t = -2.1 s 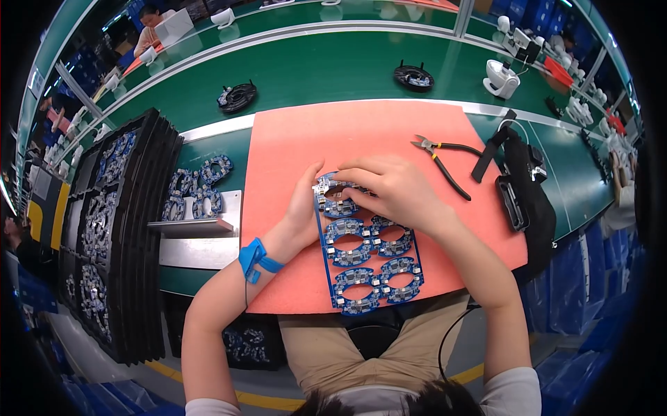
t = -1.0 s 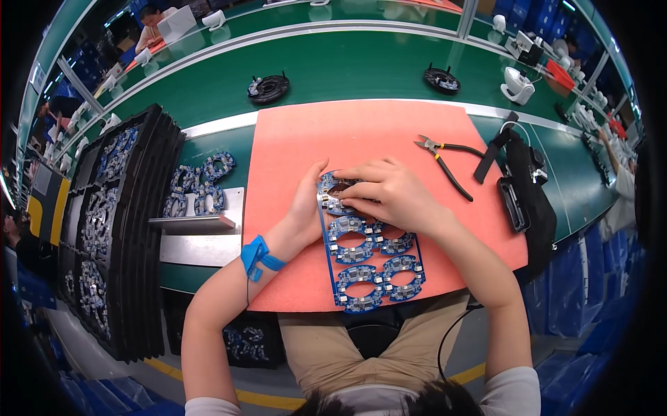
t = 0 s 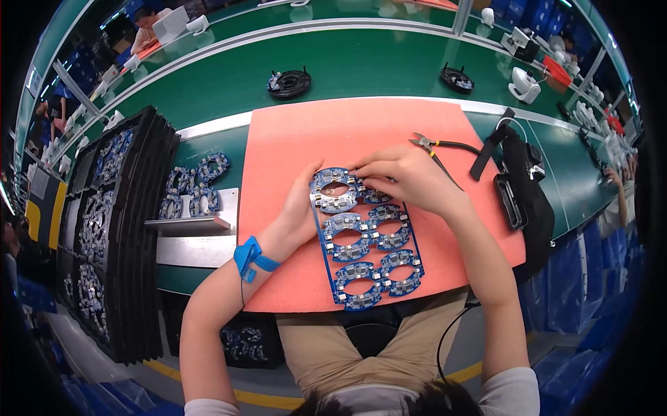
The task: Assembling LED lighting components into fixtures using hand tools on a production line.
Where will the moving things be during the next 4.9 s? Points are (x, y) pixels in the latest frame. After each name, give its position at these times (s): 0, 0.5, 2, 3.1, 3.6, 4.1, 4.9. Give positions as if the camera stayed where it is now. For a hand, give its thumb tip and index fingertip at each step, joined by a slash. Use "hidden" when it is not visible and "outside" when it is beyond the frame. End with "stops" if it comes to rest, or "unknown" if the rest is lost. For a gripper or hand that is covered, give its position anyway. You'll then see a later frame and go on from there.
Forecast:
blue panel of six ring circuit boards: (367, 233) (367, 233) (361, 230) (343, 229) stops
right hand: (370, 182)/(367, 174) (352, 181)/(346, 167) (391, 174)/(387, 169) (362, 175)/(359, 163) (367, 177)/(365, 167) (355, 187)/(354, 180) (352, 162)/(352, 151)

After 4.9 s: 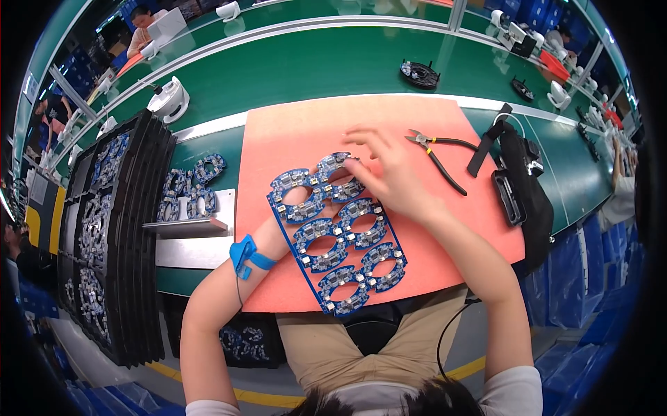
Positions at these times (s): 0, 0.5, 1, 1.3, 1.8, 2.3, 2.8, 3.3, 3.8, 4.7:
blue panel of six ring circuit boards: (340, 233) (354, 195) (358, 179) (360, 175) stops
left hand: (315, 165)/(347, 161) (311, 158)/(343, 158) (313, 148)/(348, 147) (314, 153)/(348, 153) (315, 154)/(348, 152) (318, 152)/(352, 151) (320, 155)/(353, 155) stops
right hand: (348, 163)/(349, 151) (380, 121)/(370, 132) (365, 151)/(368, 129) (364, 171)/(361, 162) (354, 171)/(349, 163) (339, 173)/(338, 166) (337, 185)/(335, 175) (351, 179)/(348, 168) (360, 166)/(359, 160) (357, 162)/(355, 153)

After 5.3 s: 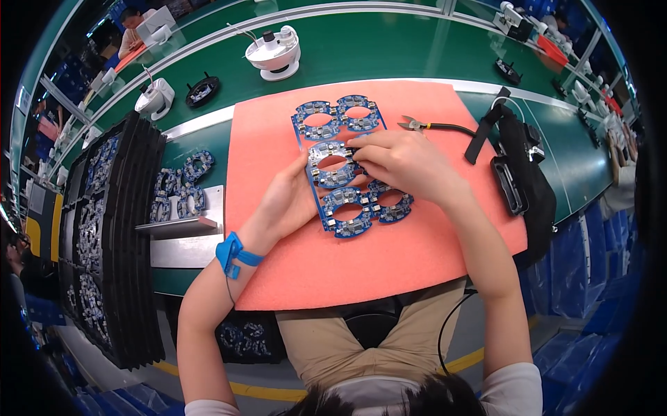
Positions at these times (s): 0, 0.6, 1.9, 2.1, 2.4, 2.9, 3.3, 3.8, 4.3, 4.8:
blue panel of six ring circuit boards: (350, 164) (346, 160) (336, 158) (333, 158) (333, 154) (328, 148) (317, 142) (316, 143) (312, 135) (311, 134)
left hand: (308, 146)/(346, 144) (300, 145)/(337, 143) (286, 138)/(329, 142) (283, 137)/(330, 143) (278, 135)/(325, 140) (274, 134)/(320, 135) (264, 131)/(308, 121) (267, 136)/(308, 128) (262, 132)/(306, 123) (262, 130)/(302, 119)
right hand: (366, 166)/(362, 156) (363, 157)/(356, 150) (382, 146)/(378, 139) (381, 146)/(380, 139) (376, 149)/(377, 140) (362, 152)/(356, 143) (369, 166)/(364, 160) (355, 179)/(345, 170) (347, 181)/(338, 170) (351, 180)/(347, 174)

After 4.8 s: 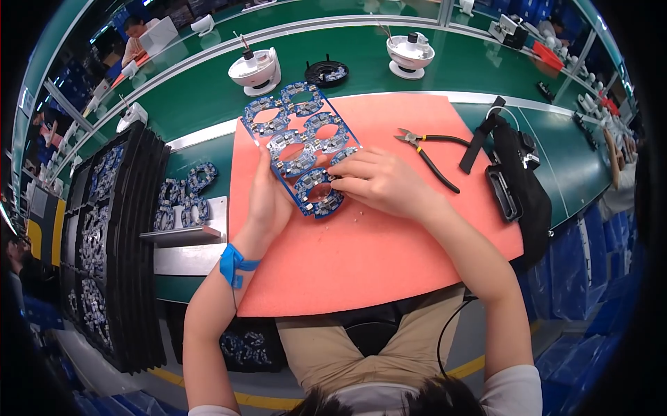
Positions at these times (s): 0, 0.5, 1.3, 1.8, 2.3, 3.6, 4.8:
left hand: (262, 143)/(300, 132) (264, 145)/(299, 131) (265, 144)/(302, 131) (264, 144)/(303, 134) (256, 145)/(294, 134) (257, 144)/(297, 134) (254, 144)/(286, 134)
right hand: (346, 189)/(342, 184) (326, 190)/(322, 182) (320, 211)/(318, 202) (325, 210)/(318, 202) (349, 178)/(347, 171) (329, 204)/(321, 199) (368, 165)/(368, 157)

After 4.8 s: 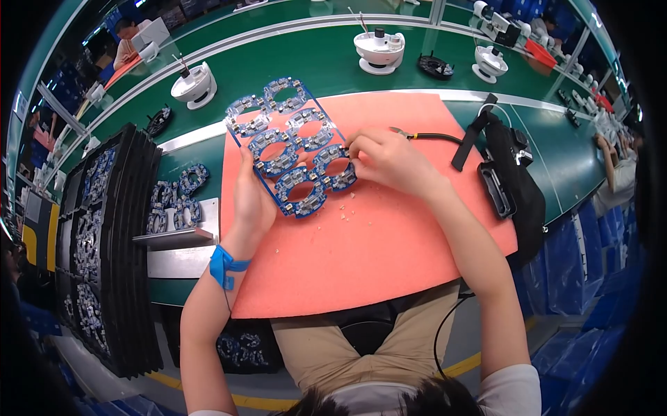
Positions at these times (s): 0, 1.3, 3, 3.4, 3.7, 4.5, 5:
blue panel of six ring circuit boards: (292, 144) (283, 125) (213, 159) stops
white round fixture housing: (490, 62) (490, 62) (490, 62) (490, 62) (541, 51) (310, 92) (305, 106)
left hand: (245, 144)/(276, 133) (236, 140)/(265, 122) (306, 219)/(312, 210) (295, 224)/(309, 212) (293, 223)/(308, 210) (315, 215)/(321, 189) (310, 216)/(315, 193)
right hand: (358, 163)/(358, 155) (359, 153)/(353, 137) (520, 87)/(524, 85) (530, 77)/(530, 77) (531, 76)/(531, 73) (333, 117)/(321, 113) (460, 66)/(460, 56)

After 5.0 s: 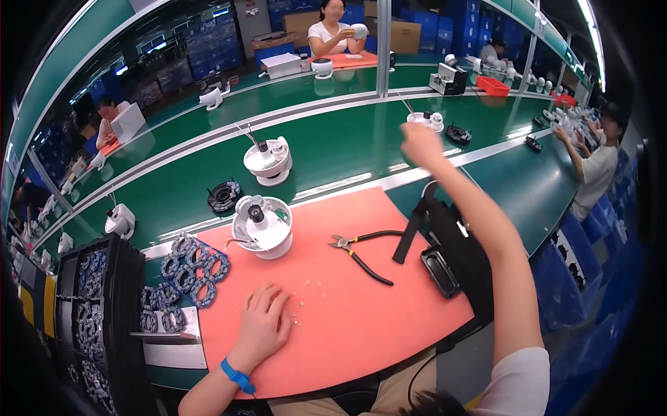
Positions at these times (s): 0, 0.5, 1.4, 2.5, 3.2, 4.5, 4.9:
black and yellow cutting pliers: (361, 249) (361, 249) (361, 249) (361, 249) (361, 249) (356, 258) (347, 262)
white round fixture housing: (426, 124) (430, 127) (401, 188) (395, 190) stops
white round fixture housing: (268, 161) (268, 161) (268, 161) (328, 147) (284, 339) (316, 314) (316, 312)
left hand: (283, 315)/(284, 297) (285, 318)/(285, 300) (285, 314)/(285, 297) (294, 302)/(295, 289) (298, 300)/(297, 292) (295, 276)/(291, 270) (295, 276)/(291, 271)
right hand: (405, 144)/(404, 135) (436, 133)/(433, 126) (411, 190)/(409, 179) (341, 147)/(338, 142) (373, 313)/(358, 305) (386, 252)/(375, 228) (371, 257)/(371, 237)

